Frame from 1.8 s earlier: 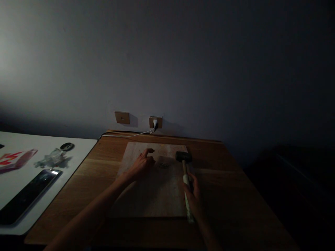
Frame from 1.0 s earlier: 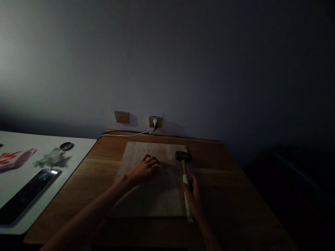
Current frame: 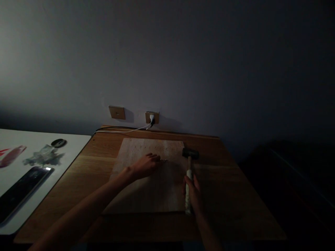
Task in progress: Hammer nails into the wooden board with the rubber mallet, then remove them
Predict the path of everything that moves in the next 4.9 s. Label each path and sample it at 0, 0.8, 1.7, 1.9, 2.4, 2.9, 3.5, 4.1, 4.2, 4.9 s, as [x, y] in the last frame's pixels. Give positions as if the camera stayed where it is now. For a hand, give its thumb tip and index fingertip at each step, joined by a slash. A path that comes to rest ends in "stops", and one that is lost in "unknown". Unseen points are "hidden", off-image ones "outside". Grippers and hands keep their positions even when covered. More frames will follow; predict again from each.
rubber mallet with black head and pale handle: [189, 172] [188, 173] [187, 172] [186, 171] [187, 166] [183, 164] [183, 167] stops
left hand: [158, 166]/[160, 167] [172, 148]/[175, 148] [172, 149]/[175, 145] [172, 149]/[175, 145] [171, 149]/[176, 144] [171, 149]/[175, 144] [170, 154]/[171, 150] [167, 154]/[168, 154] [166, 150]/[168, 151] [164, 146]/[169, 145]
right hand: [184, 174]/[185, 177] [184, 174]/[186, 173] [180, 175]/[187, 172] [180, 172]/[185, 172] [182, 166]/[185, 172] [179, 165]/[181, 167] [179, 168]/[181, 172] stops

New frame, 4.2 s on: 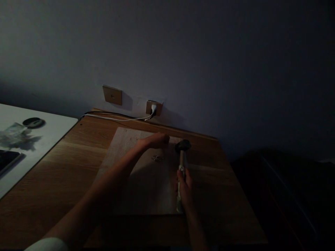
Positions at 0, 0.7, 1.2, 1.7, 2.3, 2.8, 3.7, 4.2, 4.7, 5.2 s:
rubber mallet with black head and pale handle: [182, 167] [182, 168] [182, 168] [181, 168] [181, 167] [175, 161] [181, 168] stops
left hand: [165, 146]/[166, 147] [163, 141]/[168, 141] [164, 143]/[166, 143] [162, 144]/[165, 143] [163, 145]/[166, 144] [162, 144]/[169, 138] [160, 160]/[161, 158] [157, 143]/[162, 142] stops
right hand: [178, 169]/[177, 171] [178, 169]/[178, 172] [178, 169]/[177, 172] [178, 169]/[177, 172] [178, 169]/[177, 172] [171, 165]/[171, 164] [176, 170]/[176, 175] stops

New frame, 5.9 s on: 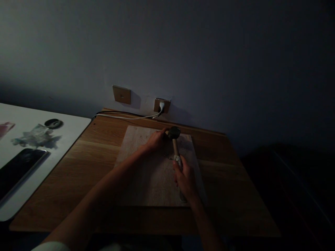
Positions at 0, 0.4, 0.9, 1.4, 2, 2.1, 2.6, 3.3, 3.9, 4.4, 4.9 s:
rubber mallet with black head and pale handle: [177, 157] [178, 158] [187, 169] [187, 168] [187, 168] [187, 168] [180, 158] [175, 158] [186, 171] stops
left hand: [167, 140]/[169, 131] [166, 140]/[170, 132] [166, 154]/[166, 157] [164, 153]/[166, 158] [160, 138]/[164, 138] [161, 139]/[164, 138] [159, 139]/[164, 133] [159, 139]/[164, 132] [162, 158]/[163, 160] [154, 137]/[157, 137] [153, 137]/[156, 138]
right hand: [173, 161]/[173, 157] [175, 161]/[174, 160] [184, 171]/[182, 172] [185, 171]/[183, 174] [185, 172]/[183, 174] [185, 171]/[183, 175] [177, 163]/[176, 165] [173, 161]/[172, 159] [185, 174]/[183, 172] stops

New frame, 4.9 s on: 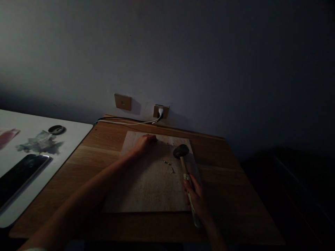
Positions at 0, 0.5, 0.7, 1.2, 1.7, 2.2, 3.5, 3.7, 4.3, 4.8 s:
rubber mallet with black head and pale handle: [186, 176] [184, 172] [174, 161] [167, 159] [187, 175] [188, 176] [188, 175] [188, 176] [172, 163] [163, 158]
left hand: [153, 142]/[156, 142] [154, 142]/[158, 141] [153, 143]/[158, 137] [154, 144]/[158, 135] [164, 160]/[167, 161] [165, 161]/[166, 164] [148, 141]/[151, 143] [150, 142]/[151, 143] [149, 143]/[153, 139] [150, 143]/[153, 136]
right hand: [184, 179]/[183, 177] [181, 176]/[180, 174] [172, 166]/[171, 166] [164, 161]/[164, 159] [184, 177]/[186, 173] [182, 174]/[187, 171] [183, 175]/[184, 173] [183, 175]/[183, 174] [167, 165]/[168, 168] [158, 159]/[160, 163]

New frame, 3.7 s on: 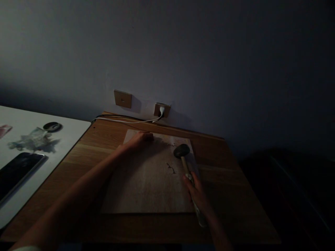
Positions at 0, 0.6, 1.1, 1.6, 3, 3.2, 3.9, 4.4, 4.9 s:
rubber mallet with black head and pale handle: [188, 176] [173, 164] [164, 158] [186, 174] [185, 175] [183, 175] [159, 154] [158, 156] [174, 164]
left hand: [150, 142]/[151, 142] [149, 142]/[153, 138] [150, 142]/[153, 135] [163, 158]/[167, 159] [145, 141]/[146, 141] [144, 141]/[145, 141] [145, 141]/[147, 135] [145, 141]/[148, 132] [148, 143]/[151, 137]
right hand: [183, 175]/[183, 174] [168, 165]/[169, 168] [159, 159]/[160, 163] [182, 174]/[182, 175] [182, 175]/[182, 177] [180, 175]/[179, 178] [155, 155]/[157, 159] [154, 158]/[155, 161] [170, 164]/[171, 167]

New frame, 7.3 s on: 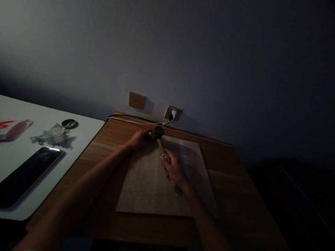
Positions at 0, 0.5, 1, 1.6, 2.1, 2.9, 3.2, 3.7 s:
rubber mallet with black head and pale handle: [164, 155] [171, 163] [184, 179] [232, 180] stops
pale square wooden board: [167, 170] [167, 170] [167, 170] [167, 172] [194, 175] [218, 175] [215, 174] [187, 168]
small metal nail: [151, 139] hidden hidden [193, 148] stops
left hand: [151, 143]/[154, 133] [151, 143]/[155, 134] [152, 144]/[154, 135] [133, 165]/[135, 157] [164, 179]/[170, 173] [200, 184]/[205, 179] [197, 184]/[204, 176] [159, 172]/[167, 168]
right hand: [161, 157]/[162, 160] [167, 163]/[167, 166] [189, 177]/[182, 177] [196, 187]/[191, 178] [221, 190]/[216, 182] [257, 200]/[257, 195] [255, 199]/[254, 195] [231, 201]/[228, 194]

